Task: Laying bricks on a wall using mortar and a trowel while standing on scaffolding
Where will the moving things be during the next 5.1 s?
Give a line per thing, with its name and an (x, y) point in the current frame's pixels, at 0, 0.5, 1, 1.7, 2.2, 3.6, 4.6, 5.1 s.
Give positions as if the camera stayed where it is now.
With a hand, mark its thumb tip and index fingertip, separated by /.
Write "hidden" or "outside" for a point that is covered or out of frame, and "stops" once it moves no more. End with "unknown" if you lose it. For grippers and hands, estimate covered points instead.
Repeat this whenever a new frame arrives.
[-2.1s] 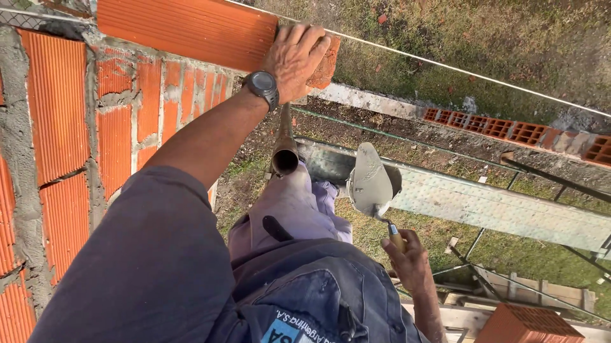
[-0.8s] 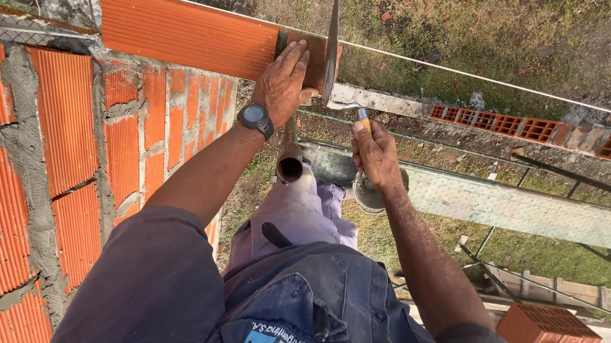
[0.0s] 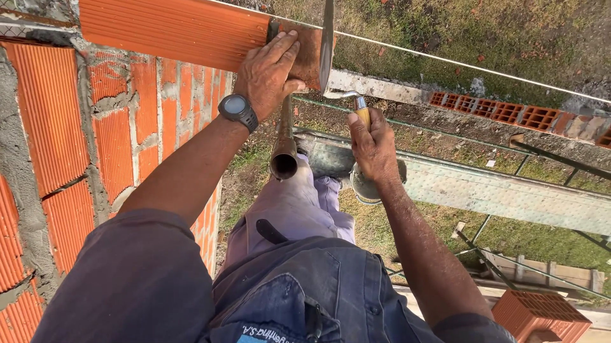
steel trowel with wooden handle: (327, 62) (328, 61) (325, 55) (321, 50) (312, 52) (314, 72) (390, 169) (390, 230)
short cut piece of orange brick: (304, 54) (309, 50) (309, 48) (307, 49) (311, 47) (300, 48) (289, 45) (289, 45)
left hand: (302, 88)/(298, 41) (302, 86)/(297, 41) (299, 79)/(299, 41) (297, 80)/(298, 42) (291, 77)/(285, 39) (287, 80)/(287, 47) (327, 96)/(334, 68) (310, 221)/(313, 184)
right hand: (352, 114)/(357, 129) (354, 110)/(357, 123) (355, 107)/(357, 120) (349, 109)/(354, 122) (341, 110)/(345, 123) (341, 120)/(347, 134) (383, 226)/(387, 224) (372, 216)/(372, 218)

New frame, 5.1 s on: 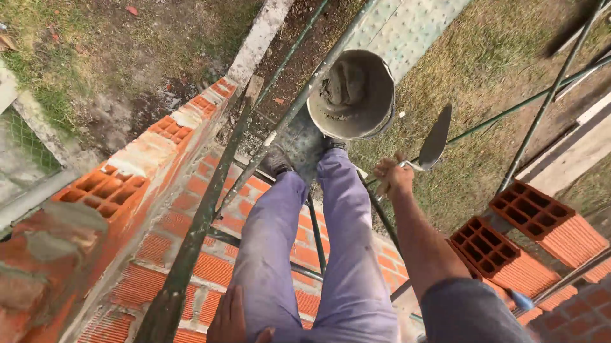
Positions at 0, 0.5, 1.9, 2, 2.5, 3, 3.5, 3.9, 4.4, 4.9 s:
steel trowel with wooden handle: (432, 146) (431, 125) outside (244, 315) (234, 270) (260, 257) (227, 294) (225, 293) outside outside
grey mortar bucket: (350, 95) (357, 94) (231, 246) (225, 267) (226, 309) (239, 304) (238, 297) (219, 281) (262, 279) (266, 283)
right hand: (391, 163)/(398, 157) (385, 124)/(381, 134) outside outside (292, 302)/(313, 262) (278, 261)/(300, 250) (275, 314)/(283, 279) (278, 316)/(295, 284) outside outside

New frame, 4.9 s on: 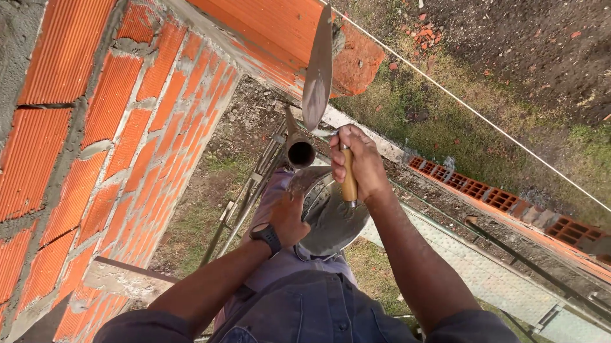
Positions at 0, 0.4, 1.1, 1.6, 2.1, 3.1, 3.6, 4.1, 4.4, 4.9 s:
steel trowel with wooden handle: (317, 93) (328, 90) (347, 226) (362, 200) (373, 193) (325, 88) (331, 90) (329, 93) (329, 89) (358, 74)
grey mortar bucket: (327, 212) (328, 211) (350, 212) (353, 213) (346, 203) (325, 204) stops
left hand: (303, 221)/(298, 191) (302, 221)/(299, 189) (315, 230)/(312, 198) (318, 236)/(314, 204) (311, 224)/(302, 194) (291, 217)/(290, 187) stops
right hand: (344, 129)/(331, 141) (354, 126)/(341, 137) (364, 233)/(364, 235) (372, 219)/(378, 218) (390, 225)/(399, 223) (349, 121)/(338, 135) (355, 125)/(342, 139) (349, 128)/(338, 141) (344, 126)/(332, 139) (385, 102)/(393, 110)

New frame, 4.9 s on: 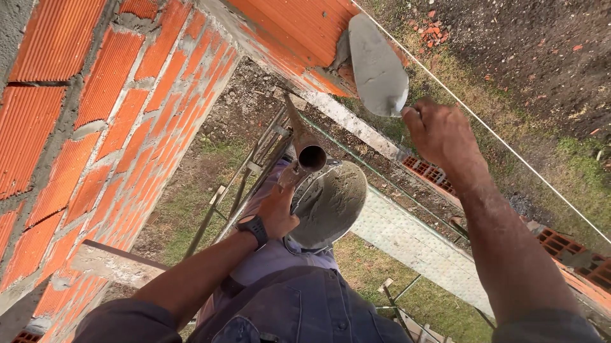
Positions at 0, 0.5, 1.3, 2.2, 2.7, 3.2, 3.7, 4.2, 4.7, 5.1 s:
steel trowel with wooden handle: (381, 78) (402, 102) (372, 83) (373, 110) (368, 113) (403, 138) (402, 181) (328, 79) (380, 162) (366, 226)
grey mortar bucket: (326, 203) (326, 205) (330, 206) (333, 224) (336, 228) (336, 228) (343, 233) (333, 229) (333, 224) (356, 228)
left hand: (292, 213)/(292, 183) (296, 215)/(295, 187) (298, 216)/(297, 187) (306, 234)/(302, 205) (308, 236)/(304, 206) (308, 233)/(303, 204) (310, 235)/(306, 207) (306, 236)/(300, 208) (305, 232)/(301, 202) (310, 230)/(306, 197)
right hand: (407, 111)/(412, 119) (429, 126)/(443, 131) (400, 114)/(417, 118) (371, 155)/(369, 166) (359, 151)/(362, 160) (393, 185)/(388, 197) (381, 214)/(386, 228) (338, 123)/(347, 120) (366, 209)/(365, 203) (371, 259)/(378, 262)

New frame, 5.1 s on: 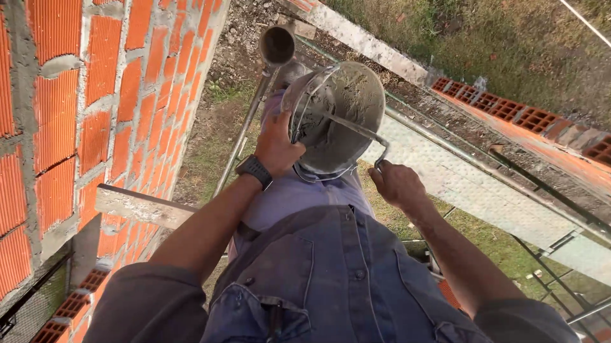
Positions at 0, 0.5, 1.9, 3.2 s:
steel trowel with wooden handle: (365, 132) (344, 119) (375, 185) (465, 43)
grey mortar bucket: (334, 119) (356, 122) (390, 148) (420, 106)
left hand: (296, 140)/(288, 103) (306, 151)/(301, 116) (350, 140)/(350, 131) (293, 20)/(290, 16)
right hand: (371, 169)/(381, 173) (343, 140)/(345, 154) (357, 195)/(348, 201) (453, 120)/(446, 121)

